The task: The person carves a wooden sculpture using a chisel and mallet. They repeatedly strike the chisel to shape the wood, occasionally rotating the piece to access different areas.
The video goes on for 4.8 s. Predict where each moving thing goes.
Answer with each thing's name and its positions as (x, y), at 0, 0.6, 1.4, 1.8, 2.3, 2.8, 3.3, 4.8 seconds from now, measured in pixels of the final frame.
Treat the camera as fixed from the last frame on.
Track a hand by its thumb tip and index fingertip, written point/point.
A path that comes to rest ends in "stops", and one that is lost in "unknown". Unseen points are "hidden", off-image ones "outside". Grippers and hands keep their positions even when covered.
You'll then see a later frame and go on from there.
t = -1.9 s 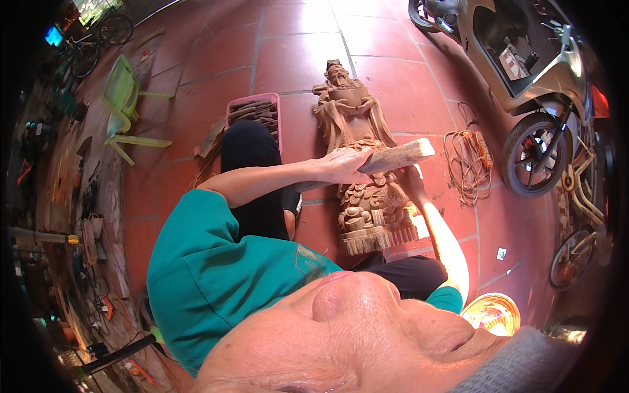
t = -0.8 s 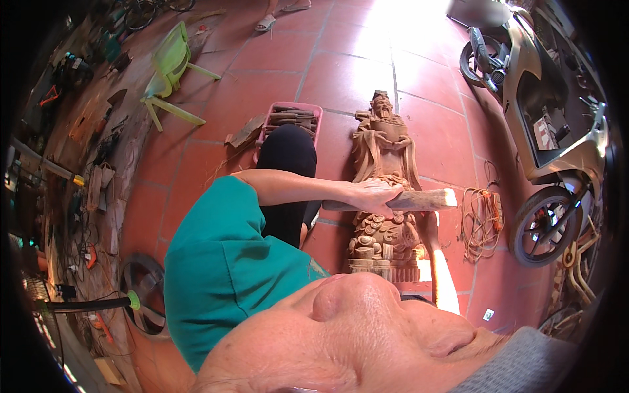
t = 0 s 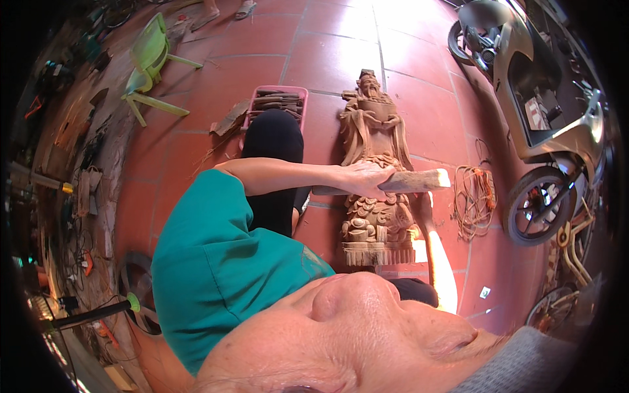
left hand: (386, 201)/(388, 178) (390, 199)/(395, 172) (388, 197)/(390, 170) (385, 202)/(385, 179) (386, 204)/(389, 181) (391, 203)/(394, 179) (395, 202)/(395, 178) (393, 193)/(396, 164)
right hand: (407, 190)/(408, 185) (406, 191)/(409, 190) (405, 190)/(408, 188) (406, 194)/(410, 185) (406, 197)/(410, 186) (408, 193)/(412, 186) (408, 188)/(411, 186) (423, 183)/(422, 184)

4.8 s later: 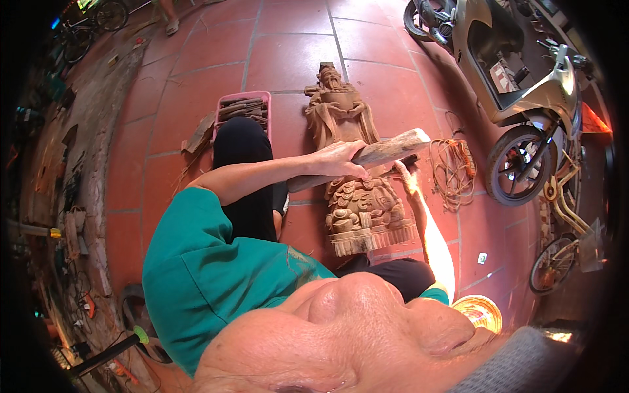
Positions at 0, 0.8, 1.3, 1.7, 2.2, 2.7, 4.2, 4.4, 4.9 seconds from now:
long wooden mallet stick: (361, 160) (354, 154) (351, 150) (353, 154) (350, 155) (350, 157) (348, 158) (349, 157) (329, 169)
dark-handled carving chisel: (402, 165) (458, 133) (423, 132) (398, 158) (391, 163) (390, 164) (390, 164) (390, 163) (396, 165)
left hand: (366, 177)/(364, 148) (368, 165)/(364, 154) (367, 156)/(361, 148) (368, 160)/(362, 152) (364, 162)/(359, 154) (365, 165)/(360, 155) (364, 166)/(359, 158) (364, 165)/(359, 157) (340, 174)/(335, 172)
right hand: (395, 161)/(395, 163) (448, 132)/(447, 129) (415, 131)/(416, 127) (388, 158)/(389, 158) (382, 165)/(383, 165) (381, 166)/(383, 167) (380, 168)/(383, 167) stops

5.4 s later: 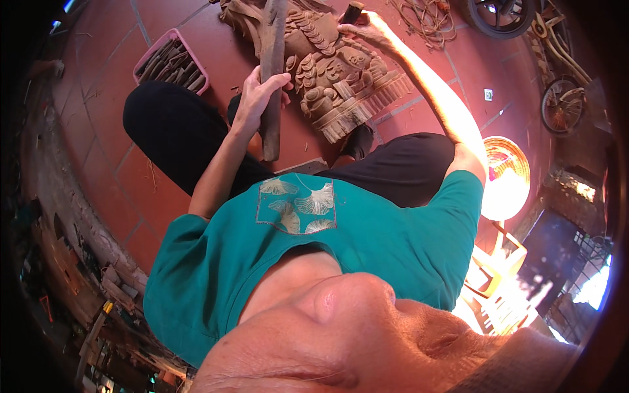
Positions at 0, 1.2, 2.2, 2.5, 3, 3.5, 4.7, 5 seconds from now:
long wooden mallet stick: (271, 67) (282, 75) (302, 96) (296, 93) (297, 86) (295, 88) (281, 69) (283, 48)
dark-handled carving chisel: (349, 19) (341, 27) (352, 14) (349, 14) (342, 16) (340, 19) stops
left hand: (288, 73)/(282, 72) (299, 84)/(290, 77) (321, 101)/(309, 89) (316, 93)/(307, 88) (316, 88)/(306, 83) (313, 88)/(304, 83) (301, 77)/(289, 75) (320, 38)/(303, 25)

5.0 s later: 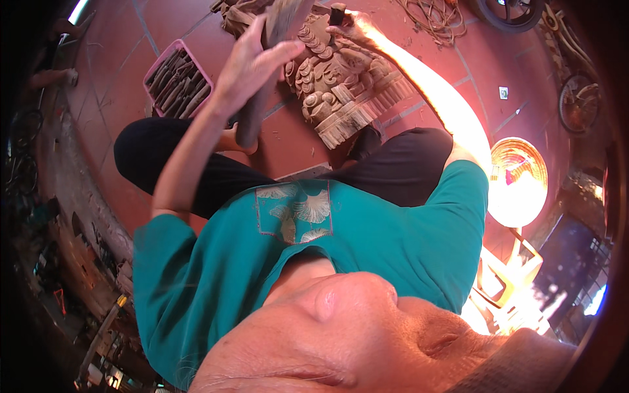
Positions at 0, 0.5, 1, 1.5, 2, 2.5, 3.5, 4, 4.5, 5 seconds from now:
long wooden mallet stick: (269, 57) (260, 31) (238, 26) (260, 27) (297, 11) (297, 18) stops
dark-handled carving chisel: (336, 19) (337, 18) (343, 15) (356, 25) (349, 22) (355, 23) stops
left hand: (303, 44)/(290, 31) (315, 20)/outside (293, 6)/outside (313, 5)/outside (319, 24)/(303, 5) (312, 36)/(307, 9) (305, 39)/(303, 9) (303, 40)/(305, 11) stops
right hand: (325, 31)/(333, 23) (325, 28)/(335, 23) (333, 21)/(338, 22) (343, 24)/(346, 21) (339, 23)/(344, 20) (341, 24)/(344, 18) (338, 22)/(344, 18) (344, 24)/(347, 19) (341, 24)/(346, 18) (338, 23)/(343, 20)

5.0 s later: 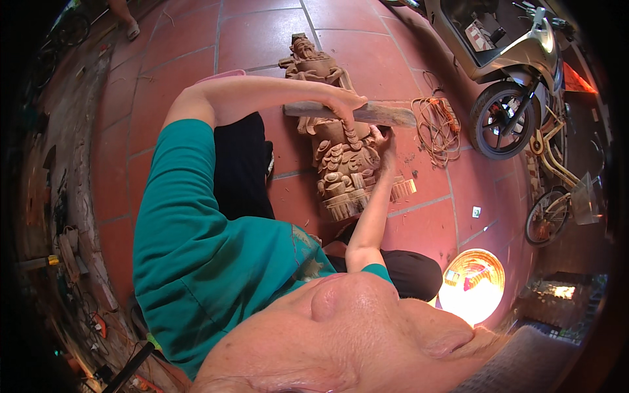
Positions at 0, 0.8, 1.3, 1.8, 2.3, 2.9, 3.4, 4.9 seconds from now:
long wooden mallet stick: (351, 112) (352, 113) (353, 113) (359, 107) (356, 105) (333, 99) (319, 98) (334, 106)
dark-handled carving chisel: (382, 131) (384, 132) (385, 135) (387, 133) (377, 125) (400, 133) (362, 121) (356, 121)
left hand: (348, 129)/(357, 107) (350, 131)/(360, 107) (352, 131)/(361, 108) (365, 124)/(366, 102) (364, 122)/(362, 103) (364, 118)/(367, 95) (354, 113)/(354, 91) (346, 121)/(340, 110)
right hand: (372, 126)/(375, 125) (379, 127)/(378, 123) (374, 128)/(376, 125) (376, 132)/(376, 130) (367, 125)/(372, 122) (394, 130)/(395, 128) (351, 124)/(357, 117) (346, 126)/(351, 119)

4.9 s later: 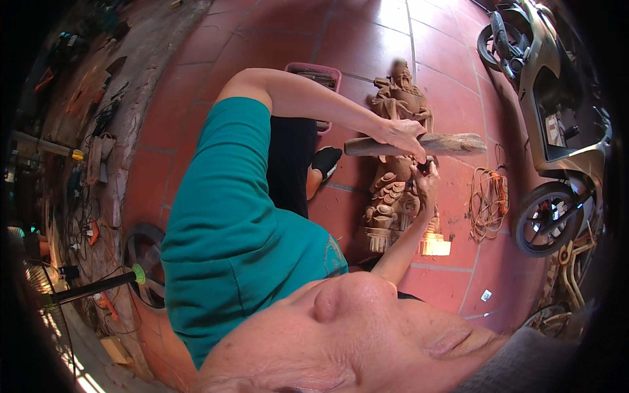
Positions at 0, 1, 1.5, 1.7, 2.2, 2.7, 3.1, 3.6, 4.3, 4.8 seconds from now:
long wooden mallet stick: (416, 145) (402, 153) stops
left hand: (422, 164)/(418, 151) (407, 172)/(407, 161) stops

